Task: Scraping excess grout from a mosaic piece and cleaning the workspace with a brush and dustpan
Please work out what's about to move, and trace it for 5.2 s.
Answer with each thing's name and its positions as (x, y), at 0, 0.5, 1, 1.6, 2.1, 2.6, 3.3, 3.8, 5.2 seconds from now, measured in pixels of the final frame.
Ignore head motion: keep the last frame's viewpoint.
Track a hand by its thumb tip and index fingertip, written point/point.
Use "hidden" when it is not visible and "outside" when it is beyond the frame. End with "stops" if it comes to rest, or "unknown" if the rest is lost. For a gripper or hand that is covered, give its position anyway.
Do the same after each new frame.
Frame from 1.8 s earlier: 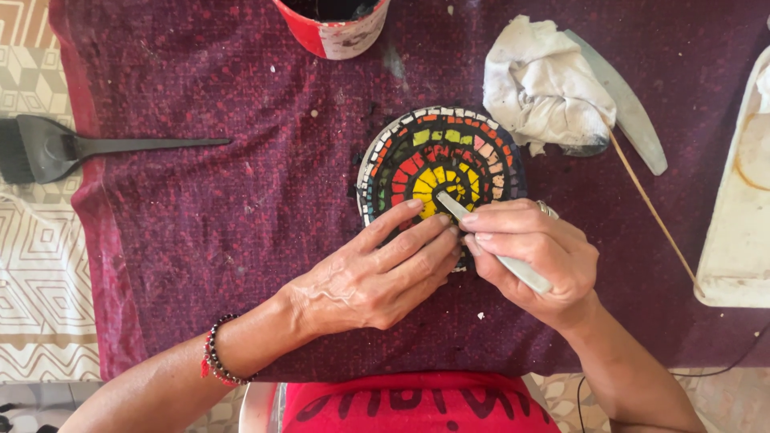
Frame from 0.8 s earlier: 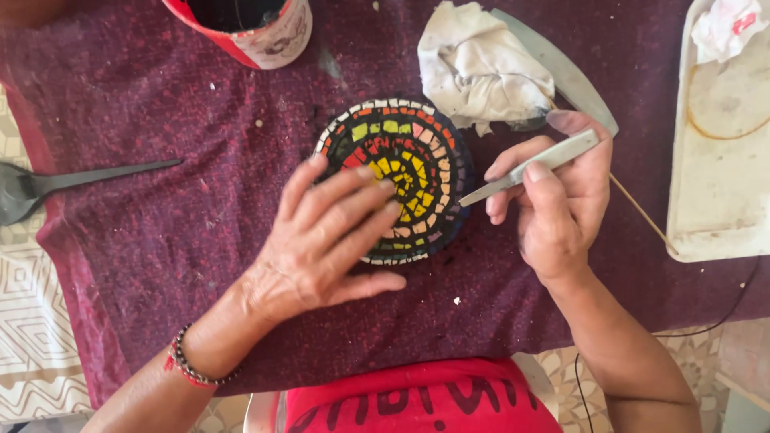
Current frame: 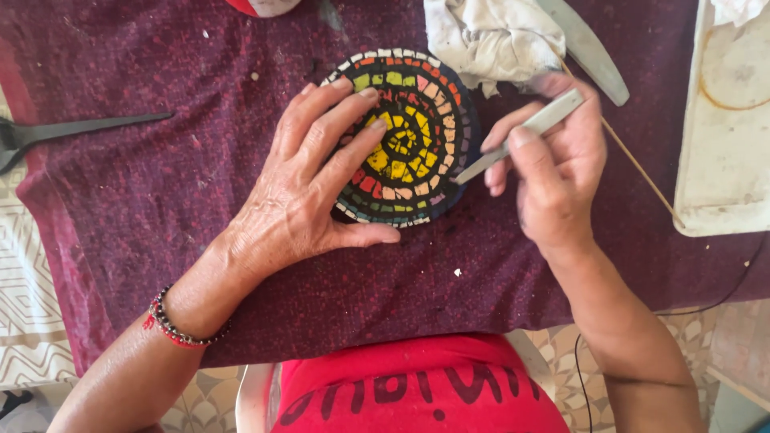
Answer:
right hand: (517, 129)/(537, 93) (518, 123)/(539, 92) (522, 121)/(549, 90) (519, 130)/(541, 100) (517, 129)/(539, 98) (518, 123)/(542, 102) (515, 137)/(536, 112) (507, 145)/(531, 120) (509, 133)/(535, 113)

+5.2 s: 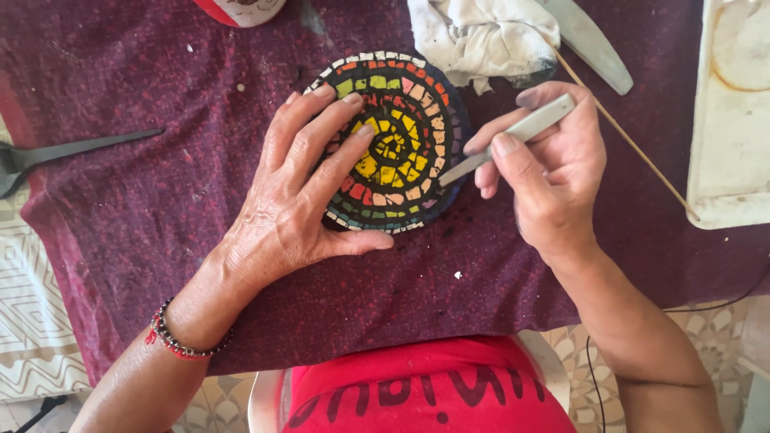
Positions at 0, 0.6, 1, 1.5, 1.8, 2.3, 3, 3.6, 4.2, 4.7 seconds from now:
small flat metal scraper: (507, 140) (503, 139) (488, 151) (487, 152) (488, 152) (497, 149) (511, 143) (506, 143) (499, 147) (502, 150)
right hand: (500, 135)/(527, 112) (495, 136)/(525, 115) (478, 151)/(506, 129) (474, 153)/(511, 121) (477, 151)/(516, 122) (490, 144)/(518, 113) (501, 138)/(535, 111) (496, 137)/(528, 104) (488, 144)/(522, 105) (491, 147)/(525, 110)

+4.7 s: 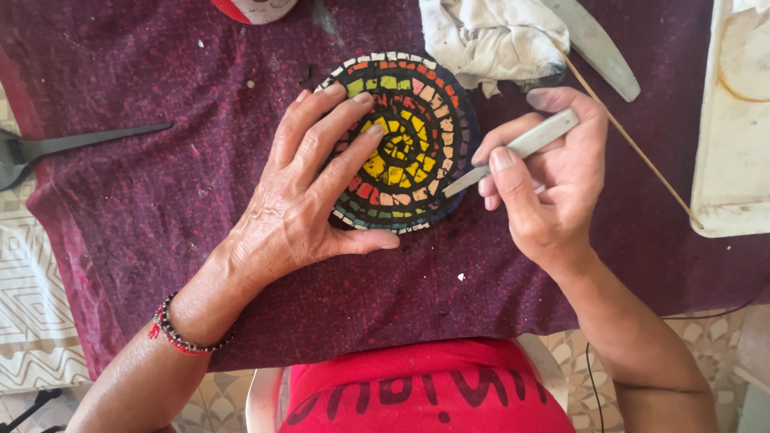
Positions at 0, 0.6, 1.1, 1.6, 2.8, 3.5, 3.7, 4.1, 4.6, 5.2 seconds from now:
small flat metal scraper: (511, 153) (521, 144) (508, 151) (515, 149) (470, 183) (472, 188) (476, 190) (486, 194) (554, 101) (509, 156)
white rag: (493, 37) (493, 37) (493, 37) (493, 37) (493, 37) (493, 37) (493, 37) (493, 37) (493, 37) (484, 11)
left hand: (399, 245)/(377, 135) (398, 246)/(379, 134) (399, 244)/(377, 134) (398, 247)/(379, 135) (395, 249)/(377, 132) (395, 249)/(377, 132) (394, 249)/(376, 133) (396, 247)/(379, 131) (395, 255)/(367, 124) (448, 139)/(482, 95)
right hand: (501, 149)/(536, 114) (509, 140)/(548, 103) (500, 146)/(533, 115) (508, 142)/(545, 122) (468, 180)/(513, 154) (471, 184)/(510, 157) (480, 182)/(516, 157) (483, 188)/(514, 157) (548, 104)/(572, 95) (535, 10)/outside

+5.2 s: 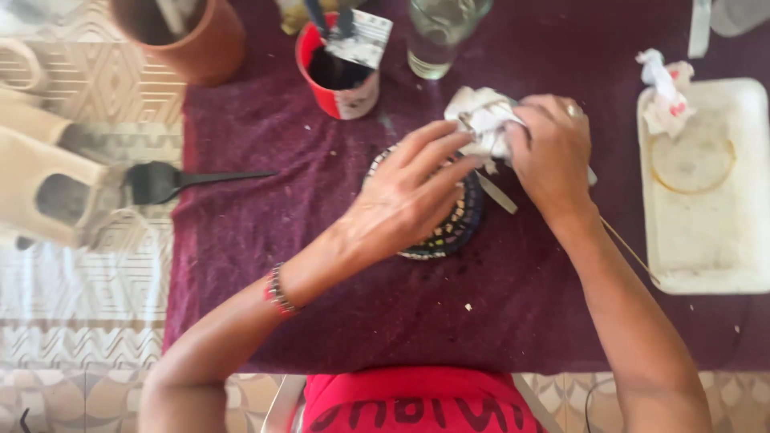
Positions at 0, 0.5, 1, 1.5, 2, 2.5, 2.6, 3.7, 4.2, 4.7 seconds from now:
white rag: (486, 123) (536, 176) (526, 173) (530, 175) (506, 202) stops
red cup of black grout: (339, 72) (339, 72) (339, 72) (339, 72) (339, 72) (339, 57) (361, 47) (449, 40) stops
clear drinking glass: (440, 34) (440, 34) (440, 34) (440, 34) (440, 34) (438, 12) (455, 13) (579, 29) stops
yellow and grey plastic packet: (303, 12) (303, 12) (303, 12) (303, 12) (303, 12) (303, 12) (303, 12) outside outside outside
left hand: (460, 182)/(479, 157) (530, 200)/(507, 175) (520, 176)/(539, 146) (518, 237)/(523, 177) (294, 96)/(294, 86) (376, 93)/(263, 2) (397, 85)/outside (330, 45)/(270, 2) (348, 5)/outside outside
right hand: (515, 123)/(512, 116) (575, 162)/(546, 154) (562, 181)/(559, 113) (529, 183)/(530, 152) (472, 169)/(462, 134) (406, 29)/outside (424, 23)/outside unknown

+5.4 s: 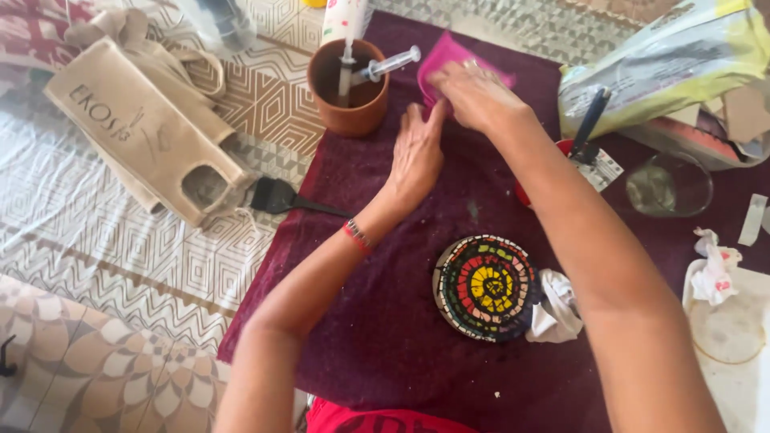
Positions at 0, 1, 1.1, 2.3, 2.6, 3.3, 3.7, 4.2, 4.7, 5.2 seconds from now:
pink dustpan: (457, 70) (453, 183) (455, 184) (463, 184) (427, 250) (403, 288) (400, 288) (401, 287) (399, 294) (404, 316)
small pink hand brush: (472, 70) (511, 103) (512, 114) (576, 287) (572, 277) (503, 284) (459, 294) (476, 256) (490, 237) (509, 268)
left hand: (420, 145)/(444, 100) (467, 189)/(465, 192) (472, 183)/(467, 187) (435, 225)/(410, 218) (372, 297)/(374, 264) (358, 320)/(362, 296) (353, 317)/(357, 292) (348, 311)/(356, 286) (347, 317)/(357, 290) (346, 341)/(359, 311)
right hand: (457, 101)/(436, 91) (519, 132)/(525, 109) (516, 135)/(522, 119) (568, 283)/(573, 279) (564, 276)/(568, 268) (498, 283)/(509, 276) (460, 292)/(472, 287) (474, 256)/(471, 248) (487, 239)/(488, 242) (521, 287)/(516, 289)

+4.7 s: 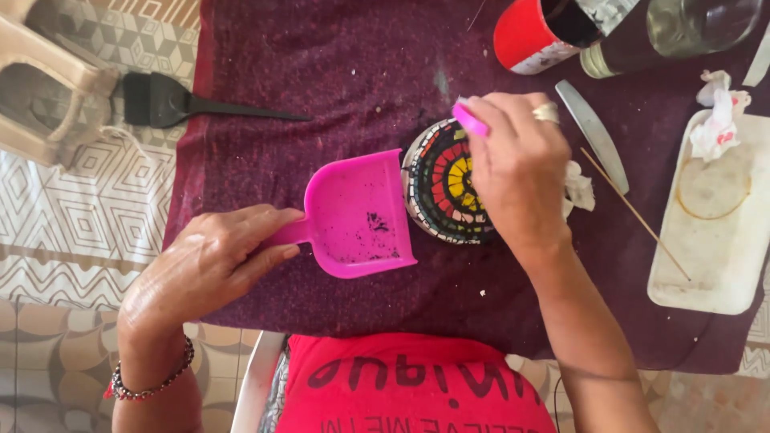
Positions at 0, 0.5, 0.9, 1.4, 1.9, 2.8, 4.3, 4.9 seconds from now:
pink dustpan: (359, 214) (367, 239) (374, 246) (384, 264) (382, 267) (373, 250) (376, 270) (392, 277)
small pink hand brush: (469, 118) (493, 156) (529, 170) (494, 234) (441, 264) (413, 280) (490, 151) (521, 217)
left hand: (296, 254)/(303, 217) (301, 282)/(311, 242) (311, 297)/(318, 258) (327, 322)/(328, 283) (338, 329)/(337, 294) (325, 310)/(321, 276) (320, 318)/(321, 286) (340, 331)/(338, 299)
right hand: (465, 122)/(467, 125) (509, 178)/(504, 182) (526, 178)/(520, 173) (492, 235)/(485, 234) (442, 263)/(452, 248) (422, 269)/(424, 252) (503, 158)/(481, 146) (518, 222)/(508, 214)

